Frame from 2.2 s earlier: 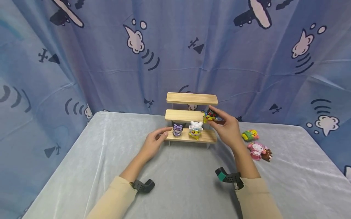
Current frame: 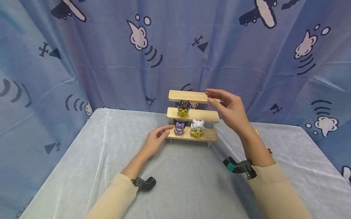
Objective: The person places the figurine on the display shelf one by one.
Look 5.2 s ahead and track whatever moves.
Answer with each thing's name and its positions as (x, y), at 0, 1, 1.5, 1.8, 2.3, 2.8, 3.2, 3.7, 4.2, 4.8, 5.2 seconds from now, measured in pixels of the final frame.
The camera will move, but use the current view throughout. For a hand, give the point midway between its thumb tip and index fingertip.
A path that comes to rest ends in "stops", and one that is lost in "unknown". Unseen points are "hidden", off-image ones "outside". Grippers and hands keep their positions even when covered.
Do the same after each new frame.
right hand: (212, 95) (269, 114) (271, 121) (267, 125) (261, 129) (258, 131) (256, 131) (251, 132) (250, 131) (251, 129) (251, 126)

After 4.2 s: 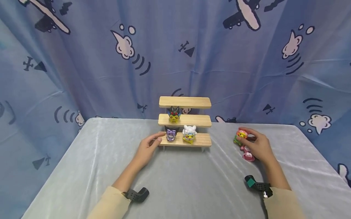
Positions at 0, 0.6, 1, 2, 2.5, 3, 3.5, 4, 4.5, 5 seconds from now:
yellow and green figurine with coral hat: (241, 136) (240, 135) (240, 132) (230, 121) (220, 111) (212, 114) (208, 117) (205, 116) (204, 115) (197, 115)
right hand: (244, 133) (244, 131) (244, 128) (234, 119) (224, 109) (216, 112) (211, 114) (209, 115) (210, 114) (203, 113)

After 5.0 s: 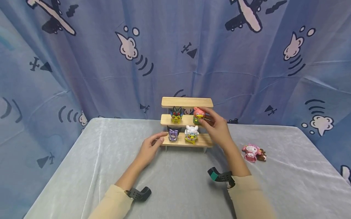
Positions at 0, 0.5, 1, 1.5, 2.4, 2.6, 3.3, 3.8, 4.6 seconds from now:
right hand: (205, 114) (201, 113) (205, 110) (215, 110) (257, 134) (259, 135) (255, 145) (255, 147) (250, 148)

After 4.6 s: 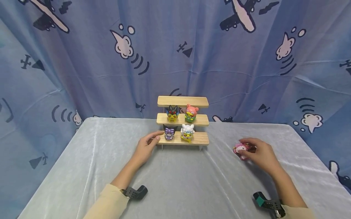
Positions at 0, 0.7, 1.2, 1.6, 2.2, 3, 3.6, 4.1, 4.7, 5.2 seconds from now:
pink and white bunny figurine: (241, 150) (241, 149) (242, 147) (239, 148) (239, 147) (238, 148) (235, 146) (234, 147) (233, 147) (230, 142)
right hand: (244, 146) (243, 143) (246, 142) (248, 139) (244, 142) (240, 145) (237, 144) (235, 145) (234, 145) (231, 140)

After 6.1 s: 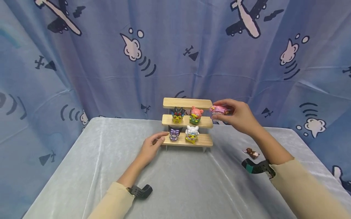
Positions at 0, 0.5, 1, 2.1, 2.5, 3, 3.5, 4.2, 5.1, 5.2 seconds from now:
pink and white bunny figurine: (218, 112) (212, 97) (209, 99) (188, 98) (179, 97) stops
right hand: (219, 110) (212, 97) (210, 99) (190, 98) (181, 98) (190, 92) (224, 107) (256, 130) (259, 142) (259, 143)

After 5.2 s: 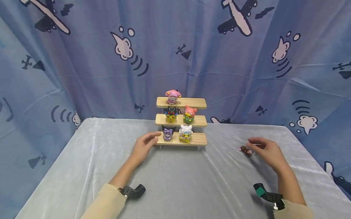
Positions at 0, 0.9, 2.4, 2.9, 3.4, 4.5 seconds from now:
small brown figurine: (246, 151) (246, 149) (244, 143) (239, 142) (233, 144) (232, 139)
right hand: (252, 141) (246, 148) (245, 140) (240, 140) (239, 140) (237, 135)

